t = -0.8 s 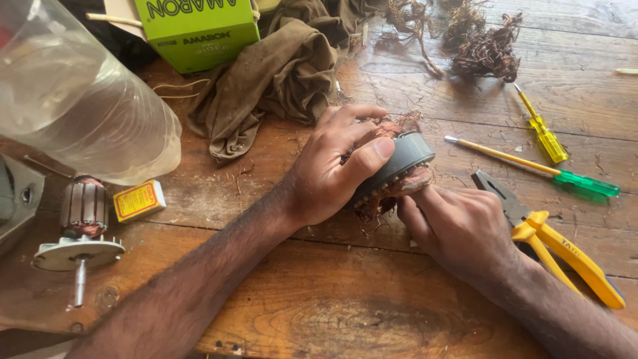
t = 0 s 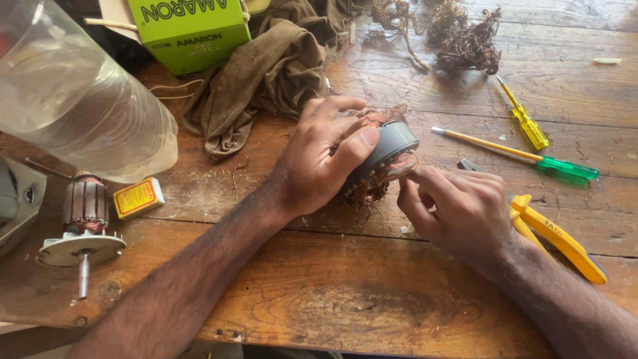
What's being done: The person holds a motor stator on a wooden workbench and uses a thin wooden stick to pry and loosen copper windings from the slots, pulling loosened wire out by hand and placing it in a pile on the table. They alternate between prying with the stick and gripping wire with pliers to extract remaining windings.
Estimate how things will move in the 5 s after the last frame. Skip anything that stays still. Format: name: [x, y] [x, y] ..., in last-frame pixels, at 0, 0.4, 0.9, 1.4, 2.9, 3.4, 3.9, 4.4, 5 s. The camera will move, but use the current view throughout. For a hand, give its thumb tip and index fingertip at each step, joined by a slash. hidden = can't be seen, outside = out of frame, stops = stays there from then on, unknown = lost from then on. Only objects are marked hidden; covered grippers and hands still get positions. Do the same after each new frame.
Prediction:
grey motor stator with copper windings: [378, 158] [376, 156] [377, 155] [373, 156] [371, 184] [371, 180] [369, 168] [373, 155] [380, 175]
left hand: [368, 137]/[370, 126] [366, 135]/[364, 133] [366, 135]/[366, 133] [365, 140]/[350, 142] [373, 165]/[371, 138] [381, 174]/[385, 130] [373, 157]/[380, 115] [362, 122]/[372, 105] [395, 172]/[390, 145]
right hand: [406, 184]/[406, 180] [401, 191]/[392, 181] [391, 196]/[392, 184] [391, 198]/[389, 181] [414, 174]/[428, 133] [342, 265]/[356, 218] [352, 277]/[353, 259] [396, 219]/[387, 193] [423, 158]/[421, 149]

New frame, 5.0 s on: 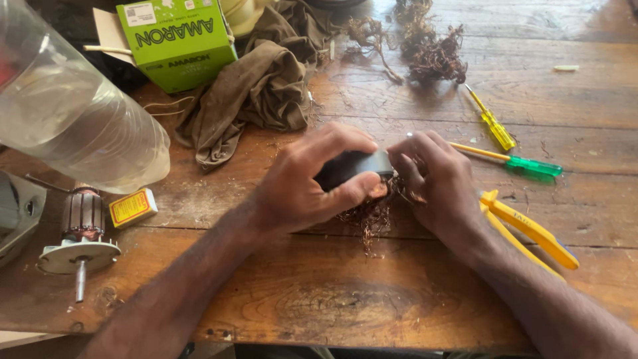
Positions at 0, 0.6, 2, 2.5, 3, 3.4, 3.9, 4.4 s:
grey motor stator with copper windings: [356, 177] [359, 171] [327, 177] [335, 178] [333, 177] [338, 167] [326, 153] [335, 149]
yellow-handled pliers: [490, 205] [490, 205] [507, 244] [350, 288] [340, 266] [366, 252] [374, 232] [380, 232]
left hand: [368, 173]/[365, 150] [374, 164]/[374, 137] [332, 157]/[352, 144] [337, 166]/[357, 146] [337, 166]/[357, 146] [349, 146]/[358, 134] [319, 103]/[331, 107] [332, 110]/[342, 108]
right hand: [400, 162]/[397, 153] [372, 213]/[412, 125] [521, 290]/[518, 283] [379, 338]/[339, 312] [367, 288]/[343, 289] [377, 276]/[378, 280] [372, 257]/[396, 263] [411, 246]/[390, 262]

